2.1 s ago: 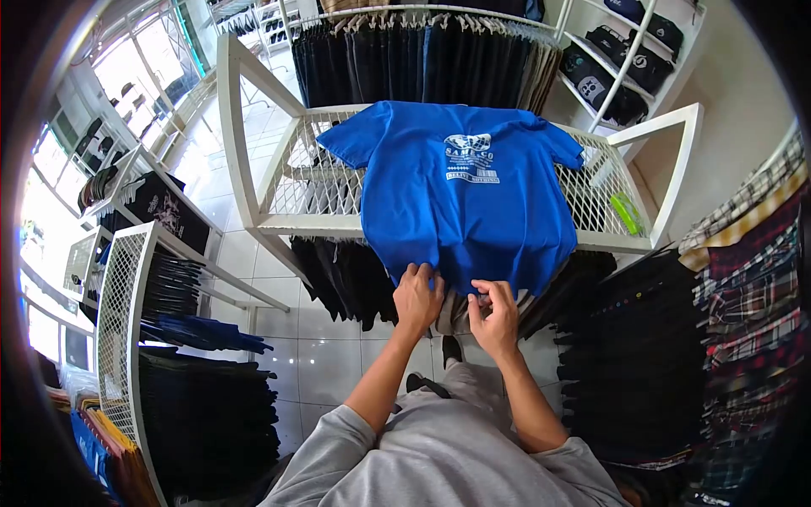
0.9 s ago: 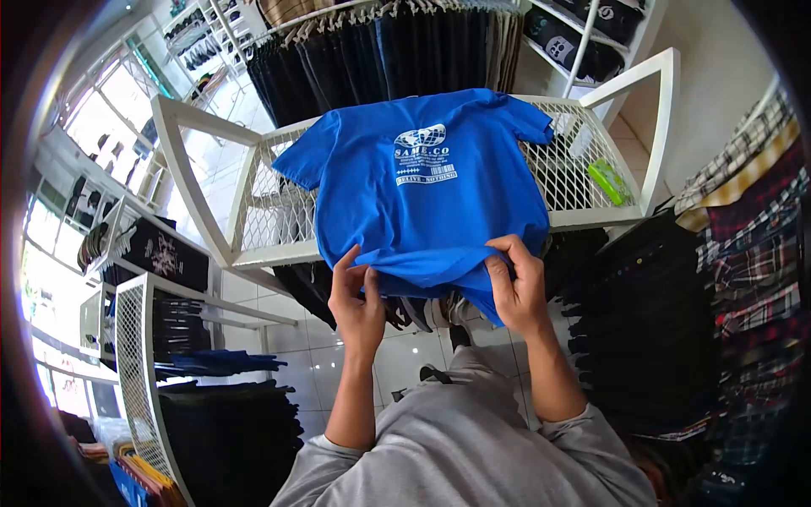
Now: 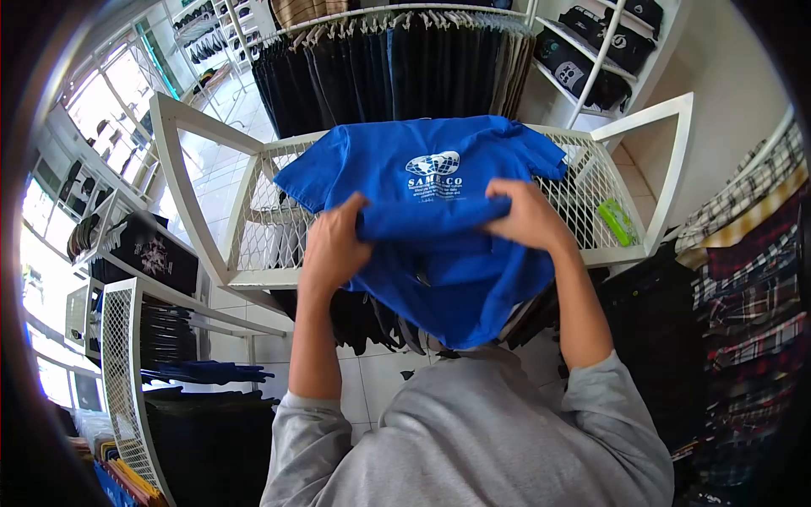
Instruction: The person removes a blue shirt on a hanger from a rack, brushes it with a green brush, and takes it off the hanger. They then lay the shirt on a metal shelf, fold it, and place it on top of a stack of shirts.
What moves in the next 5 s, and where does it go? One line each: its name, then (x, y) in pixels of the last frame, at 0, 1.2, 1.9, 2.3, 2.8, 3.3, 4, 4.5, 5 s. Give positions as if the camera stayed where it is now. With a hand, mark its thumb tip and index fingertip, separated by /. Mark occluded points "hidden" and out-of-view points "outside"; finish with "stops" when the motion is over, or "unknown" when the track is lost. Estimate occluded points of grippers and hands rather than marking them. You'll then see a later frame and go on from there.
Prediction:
blue printed T-shirt: (433, 218) (438, 202) (424, 178) stops
black plastic hanger: hidden (463, 266) (451, 263) (425, 328) (351, 449) (250, 422) (171, 396) (163, 384) hidden
left hand: (372, 245)/(371, 213) (387, 241)/(386, 220) (475, 307)/(467, 300) (447, 371)/(444, 361) (351, 483)/(350, 475) (277, 430)/(263, 422) (183, 407)/(183, 401) (169, 395)/(167, 387) (201, 410)/(204, 402)
right hand: (477, 230)/(489, 198) (494, 357)/(505, 349) (501, 332)/(511, 300) (517, 325)/(526, 293) (446, 381)/(430, 387) (299, 421)/(291, 413) (188, 403)/(186, 394) (168, 388)/(166, 382) (209, 399)/(210, 392)

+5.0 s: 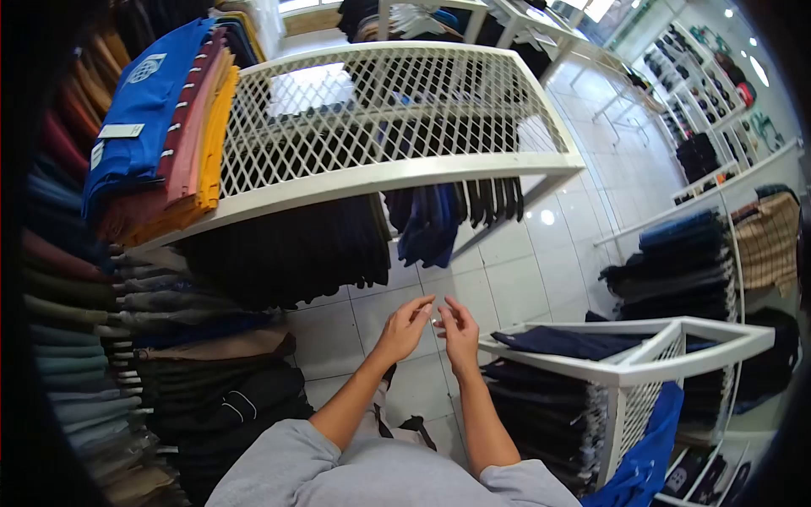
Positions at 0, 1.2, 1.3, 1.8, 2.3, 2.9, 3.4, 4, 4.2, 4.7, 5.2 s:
blue printed T-shirt: (646, 456) (625, 476) (623, 476) (602, 490) (612, 487) (606, 496) (630, 500) (621, 468) (627, 468) (637, 472) outside
left hand: (428, 307)/(431, 297) (615, 502)/(626, 490) (619, 493)/(627, 483) (614, 455)/(609, 450) (606, 456)/(603, 453) (600, 462)/(598, 457) (651, 470)/(650, 464) (675, 416)/(679, 410) (677, 414)/(679, 411) (689, 415)/(689, 413) (699, 488)/(702, 487)
right hand: (443, 310)/(445, 298) outside outside outside outside outside outside (657, 474)/(659, 476) (658, 475)/(660, 476) (666, 477)/(670, 477) outside

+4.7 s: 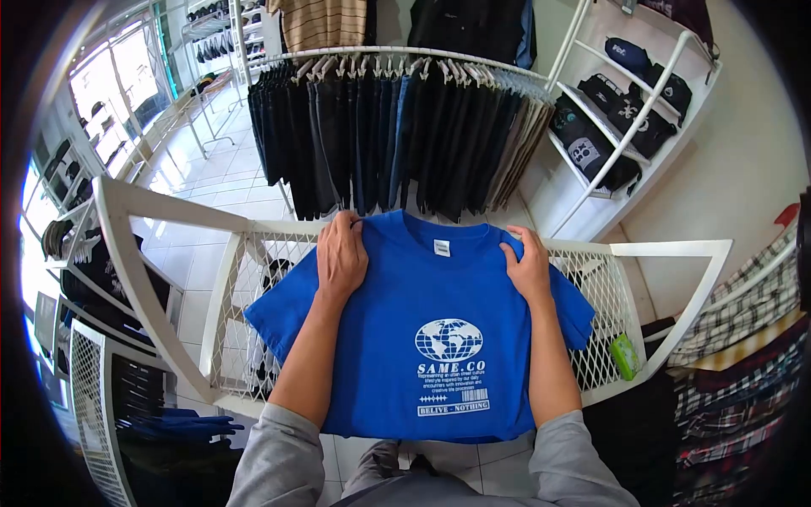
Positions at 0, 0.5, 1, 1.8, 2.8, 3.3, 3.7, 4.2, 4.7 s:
blue printed T-shirt: (433, 327) (481, 459) hidden outside outside outside outside outside outside
left hand: (355, 223)/(354, 221) (296, 394)/(290, 390) unknown
right hand: (506, 240)/(513, 228) (614, 345)/(632, 339) unknown

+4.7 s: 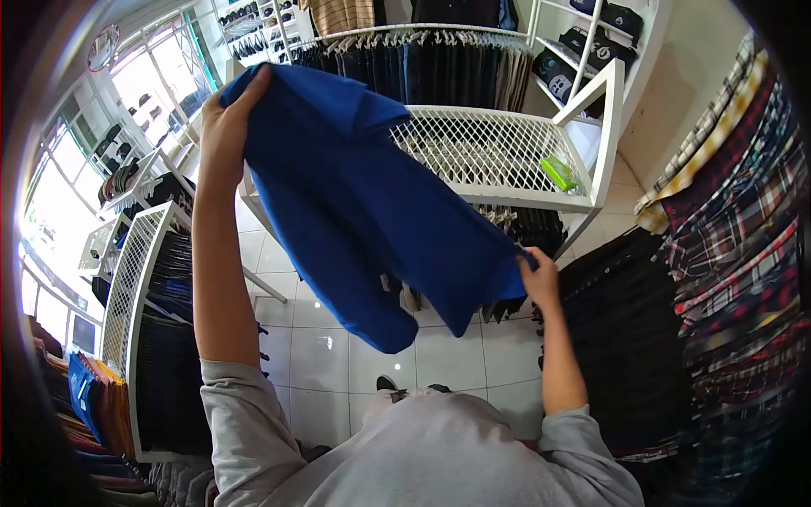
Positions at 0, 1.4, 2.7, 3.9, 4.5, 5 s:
blue printed T-shirt: (367, 203) (398, 123) (396, 140) (359, 167) (368, 166) (359, 161)
left hand: (267, 69)/(269, 84) (308, 49)/(304, 55) (297, 90)/(301, 93) (298, 142)/(296, 142) (299, 123)/(289, 128) (319, 118)/(318, 113)
right hand: (521, 257)/(521, 253) (513, 62)/(516, 67) (510, 109)/(510, 105) (341, 134)/(349, 124) (346, 126)/(354, 127) (346, 127)/(353, 121)

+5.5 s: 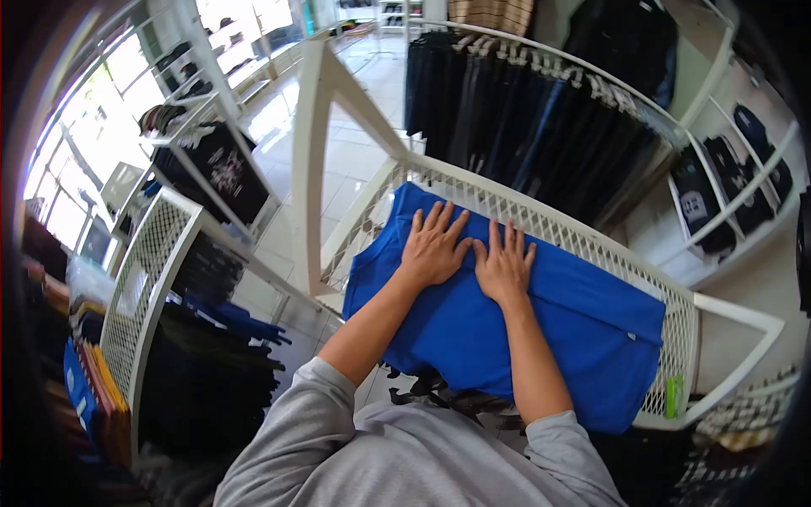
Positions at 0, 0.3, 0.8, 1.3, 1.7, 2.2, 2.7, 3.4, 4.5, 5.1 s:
blue printed T-shirt: (494, 314) (518, 319) (566, 343) (568, 358) (577, 371) (569, 366) (590, 390) (582, 383) (514, 337) (549, 368)
left hand: (468, 241)/(462, 211) (473, 247)/(464, 210) (557, 362)/(567, 329) (618, 418)/(629, 407) (616, 427)/(630, 404) (593, 420)/(638, 410) (614, 429)/(623, 427) (612, 429)/(624, 427) (398, 362)/(394, 349) (354, 402)/(364, 386)
right hand: (478, 241)/(499, 220) (479, 244)/(501, 222) (641, 398)/(649, 402) (611, 426)/(616, 430) (638, 442)/(640, 443) (612, 425)/(608, 424) (653, 437)/(657, 434) (645, 417)/(640, 414) (565, 419)/(582, 417) (617, 425)/(620, 425)

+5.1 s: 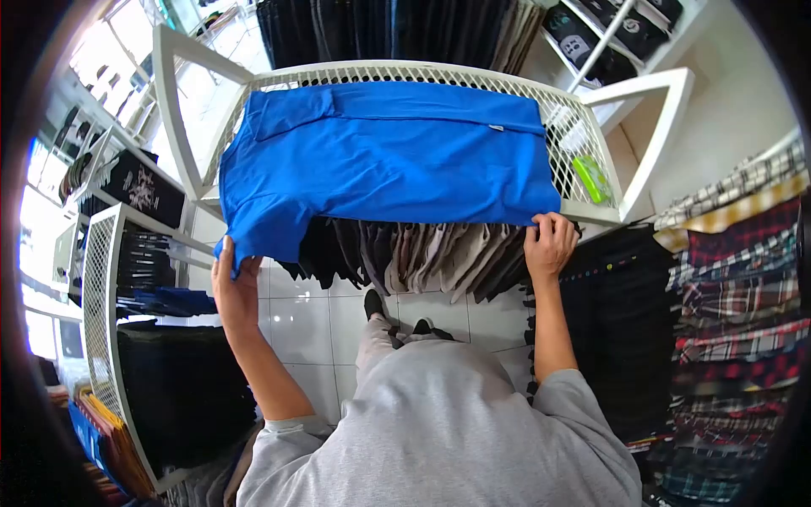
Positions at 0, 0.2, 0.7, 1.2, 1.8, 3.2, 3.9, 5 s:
blue printed T-shirt: (390, 158) (405, 154) (408, 125) (397, 121) (390, 110) (354, 96) (284, 128) outside
left hand: (223, 245)/(234, 235) (201, 223)/(215, 211) (250, 67)/(257, 73) (363, 147)/(349, 128) (354, 154)/(338, 125) (331, 94)/(334, 97) (221, 161)/(215, 171) (187, 27)/(170, 14)
right hand: (536, 224)/(538, 220) (557, 225)/(558, 220) (554, 127)/(561, 117) (539, 181)/(551, 180) (557, 173)/(563, 173) (415, 10)/(405, 14) (253, 94)/(265, 88) outside

